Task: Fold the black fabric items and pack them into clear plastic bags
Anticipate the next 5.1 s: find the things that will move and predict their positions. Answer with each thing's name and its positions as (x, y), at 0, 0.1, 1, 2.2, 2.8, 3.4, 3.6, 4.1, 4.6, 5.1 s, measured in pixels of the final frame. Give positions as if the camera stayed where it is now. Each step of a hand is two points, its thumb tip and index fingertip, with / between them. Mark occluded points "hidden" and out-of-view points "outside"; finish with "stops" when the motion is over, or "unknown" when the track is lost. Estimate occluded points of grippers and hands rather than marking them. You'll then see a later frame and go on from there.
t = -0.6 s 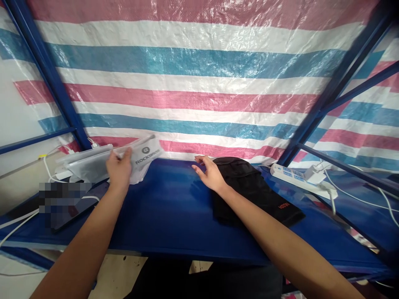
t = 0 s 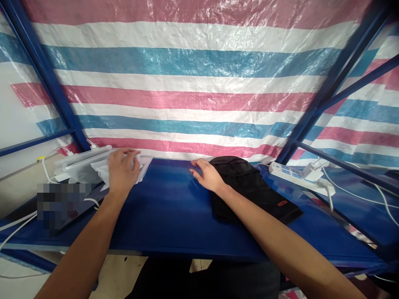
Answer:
black balaclava with red logo: (251, 188) (251, 188) (179, 191) (173, 200) (189, 198) (165, 203) (163, 205) (162, 204) (163, 204) (169, 196)
left hand: (137, 160)/(140, 154) (150, 164)/(154, 162) (158, 160)/(161, 161) (209, 227)/(226, 231) (186, 213)/(191, 206) (146, 219)/(140, 225) (141, 221)/(136, 222) (170, 258)/(181, 222) (141, 248)/(179, 234) (163, 226)/(179, 222)
right hand: (192, 169)/(191, 164) (195, 166)/(198, 164) (194, 160)/(192, 159) (199, 170)/(200, 165) (202, 157)/(201, 147) (158, 167)/(158, 166) (159, 170)/(155, 170) (159, 182)/(148, 180) (161, 174)/(156, 169) (183, 162)/(173, 169)

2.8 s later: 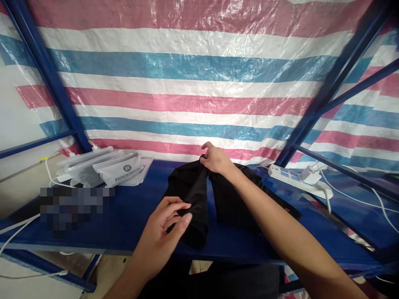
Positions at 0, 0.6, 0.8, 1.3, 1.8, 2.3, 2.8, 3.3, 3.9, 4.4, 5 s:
black balaclava with red logo: (190, 199) (166, 205) (165, 206) (164, 205) (164, 205) (171, 197) (170, 185) (177, 184) (184, 181) stops
left hand: (188, 214)/(192, 208) (147, 220)/(141, 226) (142, 222)/(138, 223) (171, 259)/(182, 224) (143, 249)/(180, 235) (164, 227)/(180, 223) (183, 150)/(180, 153) (181, 187)/(178, 174) (192, 185)/(187, 168) (180, 194)/(181, 169) (183, 200)/(186, 181)
right hand: (202, 159)/(202, 149) (159, 168)/(159, 167) (160, 171)/(156, 171) (160, 183)/(149, 181) (162, 175)/(157, 170) (184, 165)/(174, 171) (179, 175)/(179, 181) (183, 170)/(184, 171) (186, 198)/(186, 167) (190, 200)/(190, 168) (190, 196)/(187, 185)

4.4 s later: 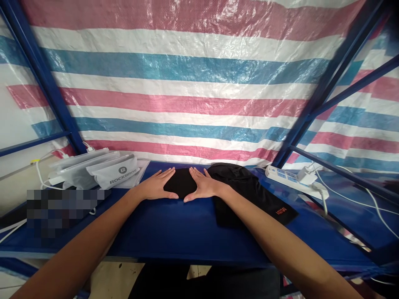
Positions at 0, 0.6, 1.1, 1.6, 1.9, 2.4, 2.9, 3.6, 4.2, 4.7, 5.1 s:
black balaclava with red logo: (181, 182) (181, 183) (181, 175) (181, 172) (181, 172) (181, 172) (181, 172) (181, 172) (181, 173) (181, 176) (185, 176)
left hand: (176, 196)/(177, 170) (179, 202)/(182, 182) (179, 189)/(179, 183) (177, 176)/(176, 172) (178, 176)/(176, 173) (177, 176)/(176, 173) (177, 176)/(177, 171) (174, 177)/(180, 178) (176, 175)/(178, 172) (175, 171)/(171, 173) (177, 175)/(179, 172)
right hand: (186, 202)/(187, 169) (187, 197)/(183, 187) (190, 184)/(184, 181) (190, 177)/(186, 169) (190, 176)/(186, 173) (190, 177)/(186, 174) (189, 175)/(187, 172) (189, 175)/(182, 175) (188, 174)/(186, 172) (187, 171)/(187, 171) (187, 182)/(185, 171)

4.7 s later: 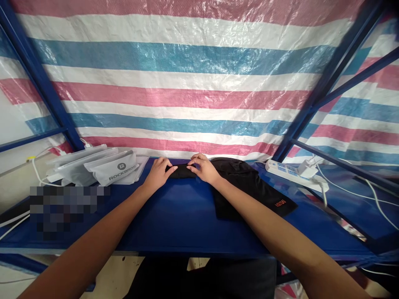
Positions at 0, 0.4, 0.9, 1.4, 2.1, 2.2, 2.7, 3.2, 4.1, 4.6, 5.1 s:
black balaclava with red logo: (181, 171) (185, 171) (184, 173) (184, 171) (182, 170) (180, 171) (173, 174) (183, 168) (183, 167) (183, 167) (188, 159)
frosted plastic zip bag: (141, 165) (141, 165) (141, 165) (141, 165) (141, 165) (141, 165) (141, 165) (141, 165) (143, 160) (143, 160) (164, 157)
left hand: (176, 167)/(172, 169) (177, 170)/(180, 167) (180, 169)/(179, 168) (180, 171)/(182, 165) (180, 177)/(182, 164) (179, 176)/(183, 167) (171, 166)/(176, 165) (154, 172)/(147, 174) (153, 171)/(144, 175) (148, 165)/(143, 165) (166, 164)/(164, 159)
right hand: (188, 167)/(188, 166) (188, 178)/(185, 167) (188, 169)/(187, 171) (189, 165)/(184, 160) (184, 177)/(178, 162) (184, 177)/(176, 164) (180, 183)/(174, 173) (187, 174)/(182, 167) (188, 174)/(183, 167) (187, 174)/(183, 167) (190, 166)/(189, 158)

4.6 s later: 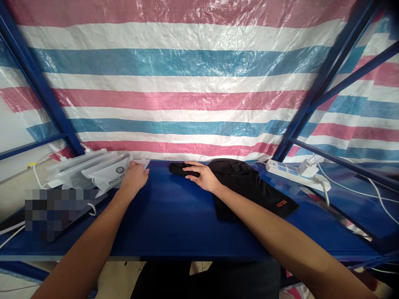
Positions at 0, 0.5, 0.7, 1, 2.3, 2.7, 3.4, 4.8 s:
black balaclava with red logo: (182, 169) (187, 162) (177, 163) (176, 166) (182, 161) (178, 165) (187, 158) (179, 163)
frosted plastic zip bag: (141, 164) (162, 160) (161, 160) (167, 156) (171, 159) (172, 165) (181, 148) (175, 162)
left hand: (147, 168)/(143, 168) (165, 167)/(163, 162) (165, 170)/(162, 158) (163, 174)/(171, 158) (180, 171)/(175, 162) (182, 176)/(176, 165) (187, 173)/(182, 183) (166, 163)/(160, 167)
right hand: (186, 177)/(182, 169) (189, 168)/(188, 160) (185, 174)/(180, 165) (184, 178)/(173, 174) (184, 168)/(188, 162) (183, 174)/(188, 168) (188, 161)/(199, 165) (186, 170)/(188, 155)

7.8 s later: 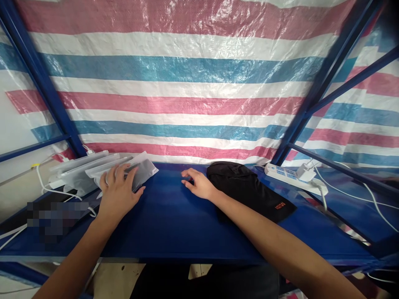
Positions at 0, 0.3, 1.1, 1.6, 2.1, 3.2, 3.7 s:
black balaclava with red logo: (248, 191) (248, 191) (248, 191) (229, 202) (185, 196) (202, 201) (194, 216)
left hand: (139, 183)/(136, 171) (136, 180)/(132, 166) (140, 181)/(139, 170) (186, 179)/(190, 176) (235, 219)/(228, 206) (194, 217)/(199, 208) (209, 281)/(222, 252)
right hand: (183, 182)/(180, 176) (157, 202)/(150, 193) (179, 198)/(172, 194) (198, 183)/(198, 187) (210, 169)/(212, 169) (195, 163)/(194, 163) (202, 168)/(198, 163)

